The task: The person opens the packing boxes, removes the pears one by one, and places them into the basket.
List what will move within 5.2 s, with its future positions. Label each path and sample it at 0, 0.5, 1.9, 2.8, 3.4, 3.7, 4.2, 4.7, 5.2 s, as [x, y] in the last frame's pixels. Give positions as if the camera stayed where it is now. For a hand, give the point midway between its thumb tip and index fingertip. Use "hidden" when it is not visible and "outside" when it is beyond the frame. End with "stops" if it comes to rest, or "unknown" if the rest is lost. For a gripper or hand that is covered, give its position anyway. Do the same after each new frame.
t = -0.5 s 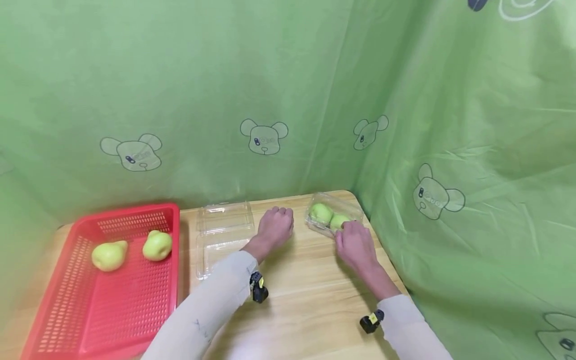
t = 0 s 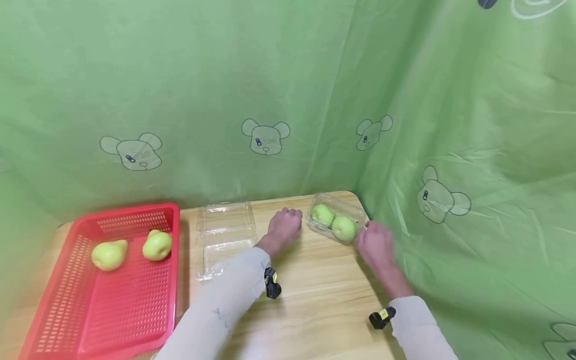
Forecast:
clear plastic clamshell box with two pears: [335, 219] [335, 219] [332, 221] [326, 230] [321, 234] [318, 237] [314, 242] [311, 246] [309, 251]
left hand: [311, 220] [313, 217] [320, 212] [314, 231] [307, 240] [304, 243] [299, 248] [295, 254] [293, 256]
right hand: [378, 227] [379, 227] [372, 224] [369, 231] [364, 235] [360, 237] [358, 240] [354, 242] [354, 247]

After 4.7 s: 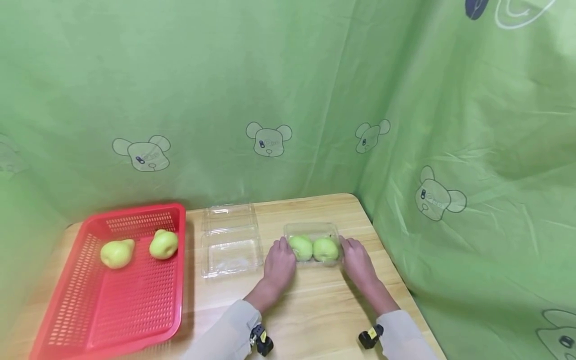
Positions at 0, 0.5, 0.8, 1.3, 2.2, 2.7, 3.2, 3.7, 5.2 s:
clear plastic clamshell box with two pears: [313, 245] [311, 249] [310, 252] [307, 257] [306, 259] [306, 258] [306, 256] [306, 256] [301, 256]
left hand: [298, 253] [295, 255] [293, 256] [290, 260] [292, 259] [289, 261] [294, 268] [304, 274] [309, 276]
right hand: [355, 242] [355, 247] [352, 247] [350, 250] [349, 248] [347, 245] [347, 242] [349, 243] [342, 254]

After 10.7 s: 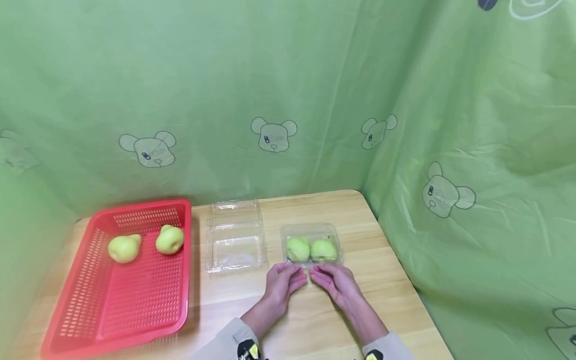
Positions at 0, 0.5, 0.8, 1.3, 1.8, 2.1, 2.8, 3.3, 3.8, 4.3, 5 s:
right hand: [332, 262] [339, 263] [342, 263] [335, 268] [327, 273] [324, 276] [330, 279] [344, 267] [351, 261] stops

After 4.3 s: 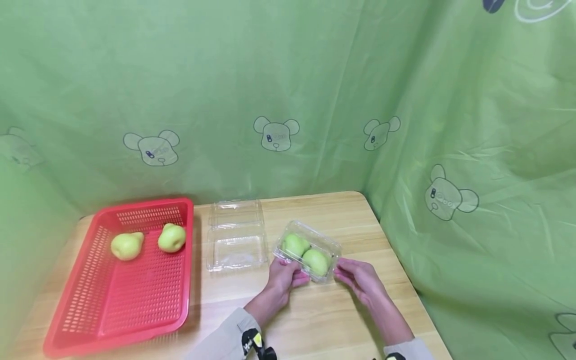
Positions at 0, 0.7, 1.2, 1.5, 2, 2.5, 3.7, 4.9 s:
right hand: [352, 260] [352, 261] [346, 267] [344, 269] [344, 270] [342, 270] [342, 271] [344, 266]

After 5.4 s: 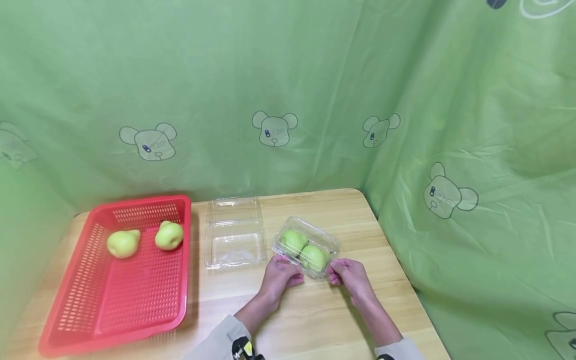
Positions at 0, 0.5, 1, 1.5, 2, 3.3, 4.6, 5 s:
right hand: [344, 263] [344, 263] [348, 261] [350, 257] [352, 252] [354, 214] [345, 214] [343, 218]

